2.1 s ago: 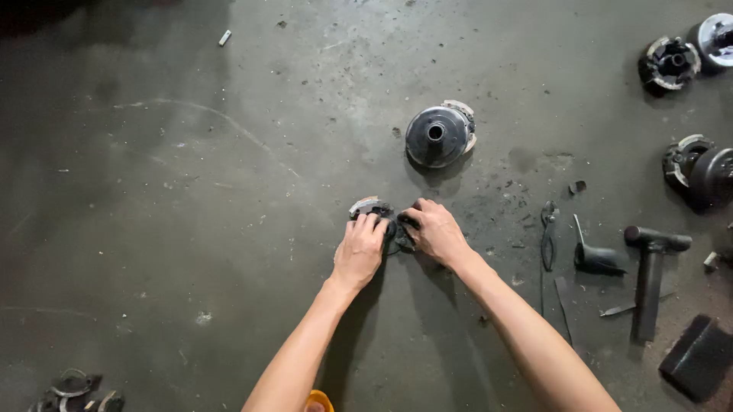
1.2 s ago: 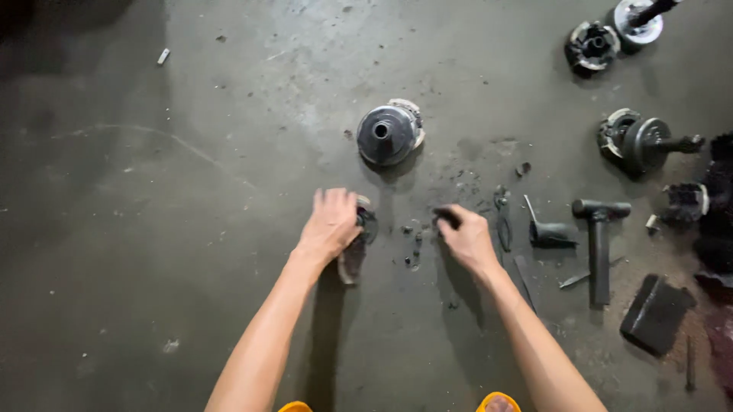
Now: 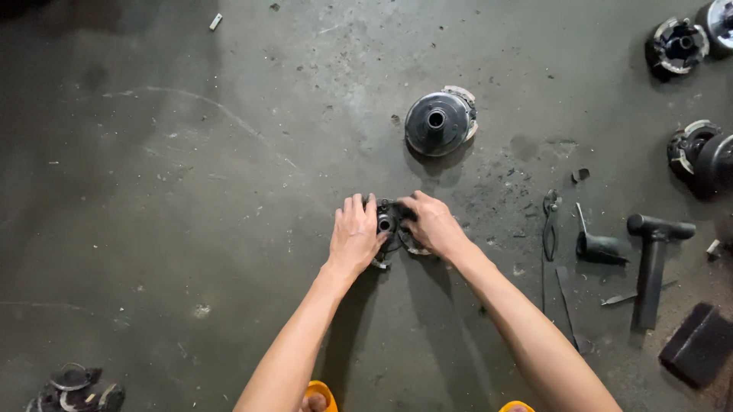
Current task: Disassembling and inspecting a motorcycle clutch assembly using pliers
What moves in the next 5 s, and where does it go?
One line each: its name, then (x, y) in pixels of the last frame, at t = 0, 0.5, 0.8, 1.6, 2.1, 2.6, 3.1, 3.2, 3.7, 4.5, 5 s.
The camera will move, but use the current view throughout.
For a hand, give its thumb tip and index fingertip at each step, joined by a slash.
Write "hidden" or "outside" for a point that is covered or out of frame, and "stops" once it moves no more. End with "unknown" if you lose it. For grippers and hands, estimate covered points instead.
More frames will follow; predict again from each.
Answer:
left hand: (384, 237)/(370, 198) (382, 236)/(370, 199) (384, 235)/(369, 198) (383, 233)/(371, 195) (381, 230)/(371, 194) (382, 231)/(370, 194) (381, 230)/(369, 195) (381, 231)/(369, 194) (380, 229)/(370, 194) (384, 236)/(366, 208) (372, 248)/(371, 191)
right hand: (405, 225)/(402, 210) (406, 233)/(408, 207) (438, 230)/(431, 198) (411, 214)/(412, 189) (404, 216)/(405, 206) (402, 220)/(402, 201) (400, 215)/(407, 206) (398, 213)/(406, 208) (426, 196)/(426, 180) (437, 207)/(430, 170) (449, 247)/(444, 233)

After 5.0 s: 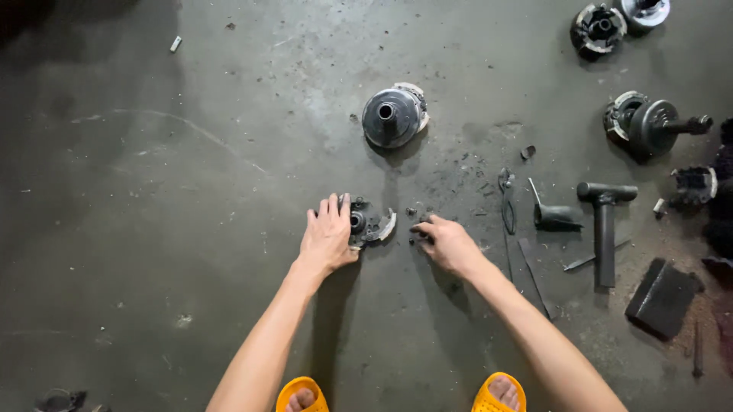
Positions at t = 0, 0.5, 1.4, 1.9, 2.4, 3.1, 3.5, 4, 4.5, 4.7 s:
left hand: (350, 251)/(344, 197) (355, 255)/(342, 205) (359, 258)/(342, 201) (360, 256)/(342, 199) (359, 256)/(342, 200) (362, 257)/(349, 204) (376, 237)/(331, 208) (365, 248)/(343, 200) (377, 253)/(351, 207) (376, 254)/(351, 206)
right hand: (422, 244)/(417, 231) (377, 220)/(378, 211) (388, 210)/(386, 201) (379, 224)/(385, 218) (375, 223)/(381, 215) (393, 220)/(386, 187) (378, 205)/(380, 167) (389, 215)/(389, 206) (389, 213)/(408, 212) (408, 204)/(418, 208)

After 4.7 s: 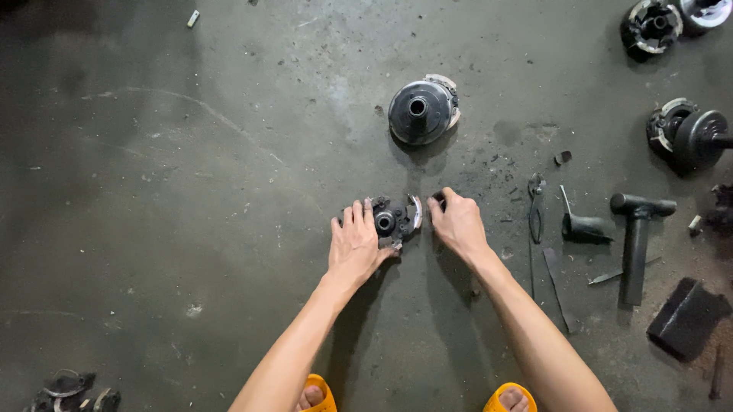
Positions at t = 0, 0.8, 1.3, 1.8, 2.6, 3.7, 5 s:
three-shoe centrifugal clutch assembly: (385, 223) (382, 226) (421, 247) (431, 289) (427, 274) (386, 234) (366, 203)
dark metal pliers: (536, 206) (536, 206) (536, 206) (536, 206) (536, 206) (536, 206) (527, 190)
left hand: (391, 252)/(366, 202) (392, 246)/(366, 197) (434, 309)/(404, 193) (448, 340)/(432, 224) (441, 329)/(420, 201) (388, 267)/(397, 197) (369, 227)/(370, 211)
right hand: (427, 203)/(436, 207) (413, 210)/(413, 186) (414, 285)/(420, 198) (424, 331)/(426, 216) (425, 314)/(423, 201) (484, 191)/(484, 181) (522, 184)/(537, 182)

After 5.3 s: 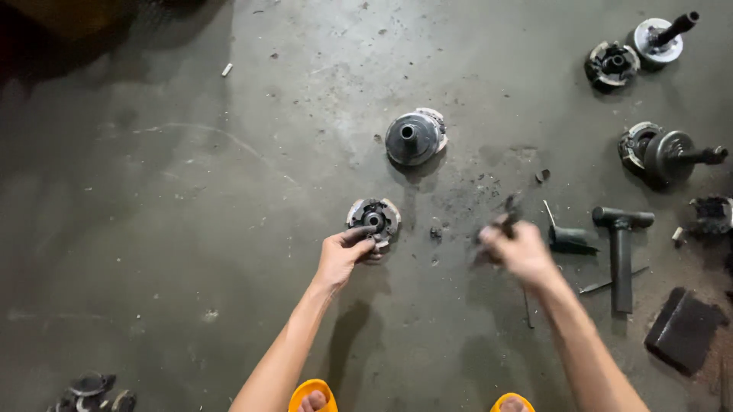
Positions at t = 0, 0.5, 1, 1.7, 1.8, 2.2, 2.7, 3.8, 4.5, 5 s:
dark metal pliers: (504, 223) (410, 282) (410, 281) (412, 283) (411, 286) (421, 280) (421, 260) (428, 203) (451, 283) (451, 283)
thin metal rod: (527, 304) (527, 304) (527, 304) (527, 304) (527, 304) (527, 304) (527, 304) (527, 304) (531, 286) (409, 252)
left hand: (372, 243)/(372, 230) (389, 265)/(386, 249) (401, 279)/(400, 263) (403, 284)/(407, 261) (396, 280)/(404, 268) (367, 237)/(365, 232) (392, 236)/(390, 236) (378, 246)/(375, 234) (377, 237)/(378, 231) (384, 243)/(384, 236)
right hand: (480, 235)/(483, 236) (410, 282)/(424, 303) (408, 283)/(426, 300) (410, 296)/(425, 306) (409, 297)/(424, 311) (412, 288)/(423, 306) (408, 269)/(413, 291) (421, 215)/(421, 218) (524, 291)/(543, 293) (410, 262)/(419, 268)

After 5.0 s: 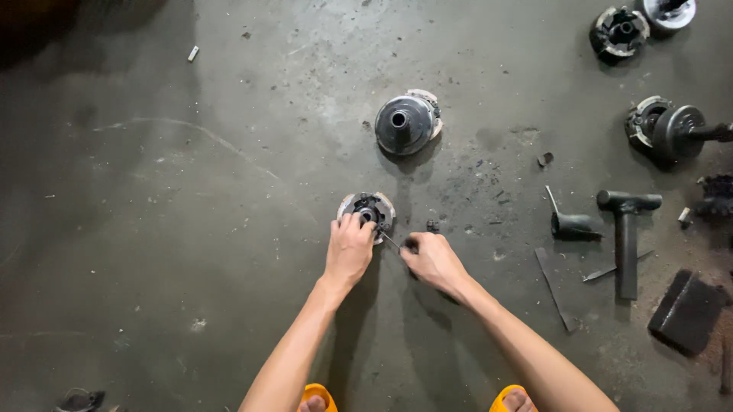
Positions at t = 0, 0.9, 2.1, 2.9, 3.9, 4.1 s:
dark metal pliers: (445, 274) (445, 274) (431, 262) (397, 224) (422, 189) (396, 189)
thin metal rod: (401, 247) (433, 270) (413, 306) stops
left hand: (372, 234)/(373, 227) (365, 234)/(365, 222) (373, 231)/(370, 229) (383, 227)/(378, 224) (364, 240)/(343, 224) (366, 248)/(343, 231)
right hand: (402, 254)/(411, 259) (408, 280)/(420, 278) (430, 269)/(435, 257) (404, 238)/(409, 249) (419, 199)/(428, 215) (396, 205)/(407, 217)

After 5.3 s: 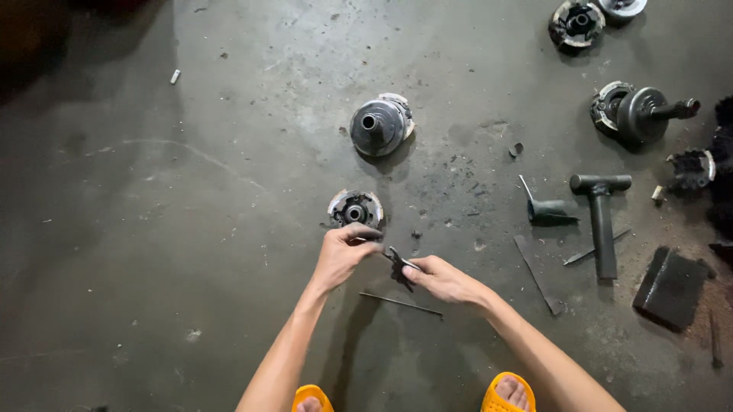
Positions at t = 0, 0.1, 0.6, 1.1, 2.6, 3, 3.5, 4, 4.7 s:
dark metal pliers: (402, 263) (396, 266) (394, 267) (391, 275) (381, 235) (411, 224) (407, 251) (394, 250) (409, 236)
left hand: (381, 249)/(379, 235) (383, 261)/(381, 246) (385, 271)/(381, 255) (379, 274)/(377, 262) (372, 235)/(367, 228) (371, 233)/(367, 225) (363, 234)/(365, 238) (347, 240)/(343, 232) (332, 224)/(327, 221)
right hand: (403, 270)/(416, 285) (400, 273)/(414, 290) (393, 274)/(412, 291) (386, 287)/(398, 300) (381, 245)/(390, 259) (405, 232)/(406, 235) (404, 260)/(399, 256) (386, 259)/(387, 255) (397, 240)/(403, 242)

